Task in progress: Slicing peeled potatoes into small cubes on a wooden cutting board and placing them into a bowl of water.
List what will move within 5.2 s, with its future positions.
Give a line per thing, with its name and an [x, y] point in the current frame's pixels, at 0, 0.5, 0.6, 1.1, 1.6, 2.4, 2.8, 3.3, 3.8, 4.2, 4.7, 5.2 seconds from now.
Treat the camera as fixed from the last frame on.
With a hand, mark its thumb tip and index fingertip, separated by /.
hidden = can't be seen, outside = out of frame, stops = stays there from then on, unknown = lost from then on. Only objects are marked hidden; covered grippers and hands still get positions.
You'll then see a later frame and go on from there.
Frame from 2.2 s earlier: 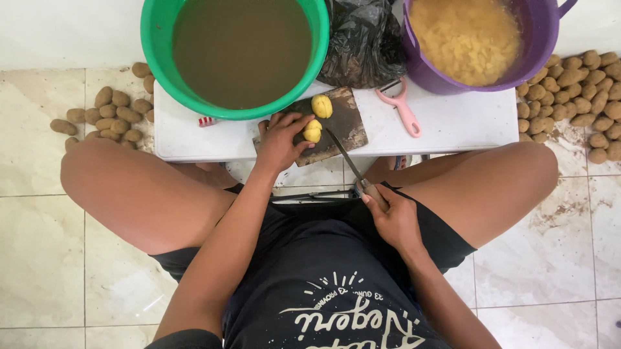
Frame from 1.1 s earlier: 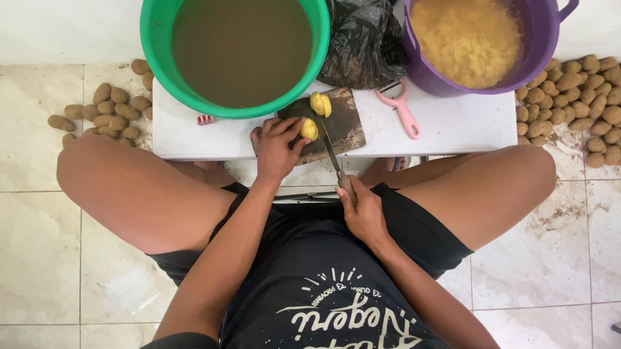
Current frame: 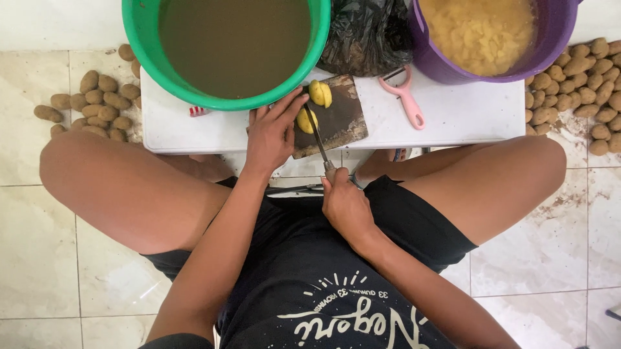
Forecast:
kitchen knife: [321, 148] [321, 147] [321, 146] [321, 148] [322, 150] [327, 156] [348, 177] [378, 153] [383, 137] stops
rounded peeled potato half: [307, 120] [309, 119] [309, 119] [310, 119] [312, 124] [313, 125] [311, 125] [296, 108] [290, 108] stops
split peeled potato chunk: [319, 93] [319, 93] [319, 93] [319, 93] [319, 93] [319, 93] [319, 93] [319, 93] [329, 96] [332, 96] [328, 93] [320, 92]
left hand: [292, 122]/[308, 96] [291, 121]/[311, 95] [290, 121]/[311, 95] [290, 124]/[312, 101] [301, 135]/[321, 122] [301, 132]/[312, 119] [301, 132]/[312, 122] [302, 120]/[293, 100] [334, 119]/[332, 96] [337, 104]/[339, 83] [334, 106]/[337, 92] [332, 134]/[338, 128]
right hand: [324, 180]/[340, 183] [325, 177]/[339, 179] [324, 176]/[339, 178] [324, 177]/[340, 176] [326, 181]/[340, 181] [335, 188]/[349, 180] [364, 214]/[378, 211] [388, 182]/[398, 183] [386, 164]/[394, 172] [384, 161]/[389, 169] stops

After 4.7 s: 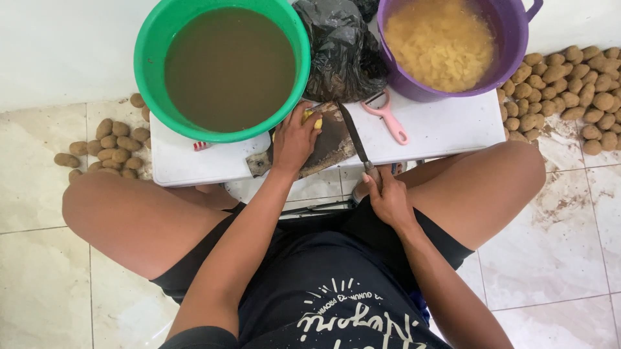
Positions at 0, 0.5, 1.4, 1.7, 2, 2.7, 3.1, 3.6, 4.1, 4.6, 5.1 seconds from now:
kitchen knife: [362, 153] [362, 153] [357, 158] [357, 157] [360, 159] [336, 169] [336, 175] [333, 173] [343, 177] [337, 176] [338, 175]
left hand: [318, 129]/[319, 116] [318, 154]/[322, 149] [310, 147]/[317, 138] [316, 153]/[326, 139] [314, 152]/[321, 139] [318, 153]/[315, 140] stops
right hand: [367, 176]/[373, 181] [365, 177]/[375, 181] [363, 180]/[371, 181] [363, 180]/[372, 182] [365, 180]/[371, 183] [347, 198]/[355, 195] [348, 205]/[356, 195] [340, 200]/[352, 194] [355, 211]/[367, 202] [348, 208]/[360, 198] [348, 207]/[360, 196]

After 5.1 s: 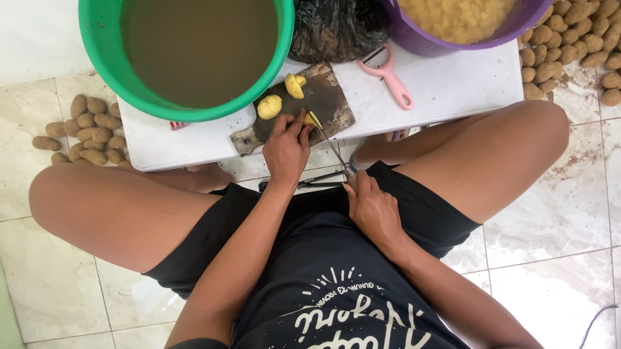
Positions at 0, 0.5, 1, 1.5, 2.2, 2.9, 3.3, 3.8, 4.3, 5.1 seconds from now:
kitchen knife: [335, 150] [335, 150] [333, 153] [330, 148] [348, 156] [339, 151] [341, 150] [343, 155] [346, 151] [331, 153]
left hand: [309, 125]/[304, 110] [308, 125]/[303, 110] [306, 126]/[303, 111] [306, 124]/[302, 109] [311, 125]/[303, 112] [306, 124]/[304, 112] [296, 120]/[299, 111] [311, 123]/[297, 112] [312, 125]/[301, 110] [303, 123]/[300, 110]
right hand: [347, 186]/[360, 173] [345, 181]/[360, 169] [343, 185]/[357, 171] [339, 176]/[352, 164] [363, 179]/[366, 178] [353, 178]/[360, 167] [355, 179]/[364, 167] [354, 183]/[364, 172] [356, 178]/[365, 170] [340, 181]/[348, 170]

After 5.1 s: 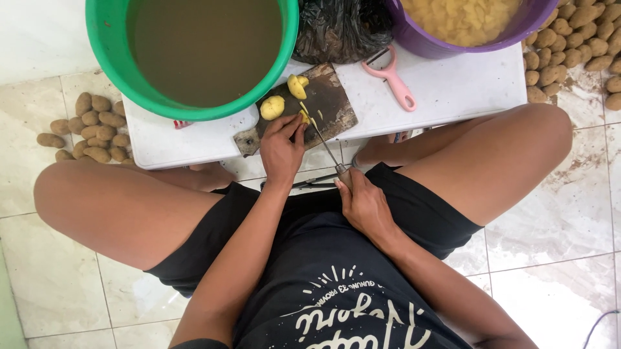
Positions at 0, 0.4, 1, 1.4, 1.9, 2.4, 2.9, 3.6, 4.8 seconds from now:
kitchen knife: [330, 153] [328, 153] [328, 151] [334, 151] [327, 151] [322, 146] [329, 155] [327, 152] [351, 155]
right hand: [339, 182]/[347, 170] [338, 184]/[347, 174] [340, 182]/[350, 169] [347, 184]/[358, 169] [334, 182]/[344, 169] [332, 173]/[342, 159] [339, 185]/[350, 170] [339, 186]/[346, 178] [364, 179]/[371, 157]

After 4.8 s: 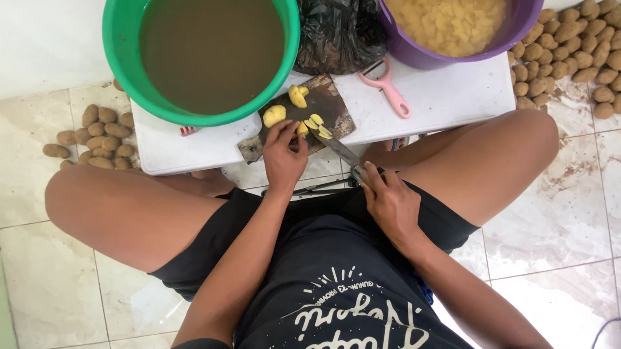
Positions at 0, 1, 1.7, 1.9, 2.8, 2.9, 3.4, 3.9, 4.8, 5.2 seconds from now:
kitchen knife: [350, 158] [377, 158] [340, 162] [339, 161] [326, 164] [325, 163] [322, 162] [346, 164] stops
left hand: [302, 134]/[298, 120] [306, 137]/[300, 124] [295, 132]/[298, 123] [298, 134]/[298, 126] [299, 134]/[300, 129] [300, 135]/[300, 129] [301, 134]/[301, 129] [306, 133]/[302, 127] [304, 139]/[305, 128] [308, 136]/[308, 132]
right hand: [364, 181]/[369, 160] [381, 186]/[391, 163] [350, 194]/[358, 176] [348, 193]/[358, 174] [338, 197]/[344, 177] [336, 197]/[342, 178] [332, 193]/[342, 175] [359, 197]/[367, 177] [370, 201]/[375, 181] [367, 196]/[374, 177]

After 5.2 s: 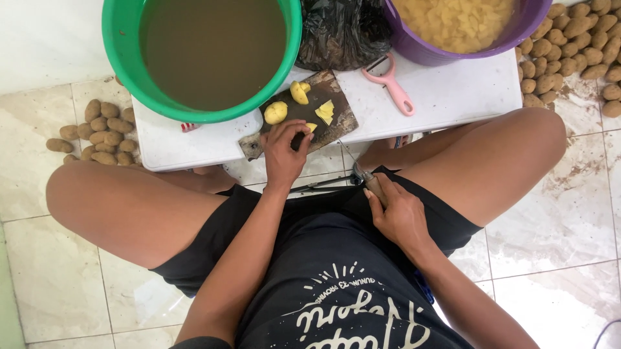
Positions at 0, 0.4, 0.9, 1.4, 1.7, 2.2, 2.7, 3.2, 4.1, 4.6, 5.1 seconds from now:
kitchen knife: [353, 162] [344, 159] [335, 162] [331, 165] [331, 164] [327, 161] [340, 166] [344, 167] [332, 162] [345, 150] [332, 161]
left hand: [310, 133]/[310, 128] [310, 133]/[304, 122] [304, 133]/[304, 124] stops
right hand: [370, 194]/[377, 174] [358, 194]/[367, 174] [349, 194]/[355, 175] [344, 196]/[349, 176] [344, 197]/[350, 177] [339, 188]/[345, 168] [359, 201]/[366, 180] [356, 197]/[362, 176] [345, 192]/[352, 172] [360, 181]/[369, 163] [349, 189]/[354, 171]

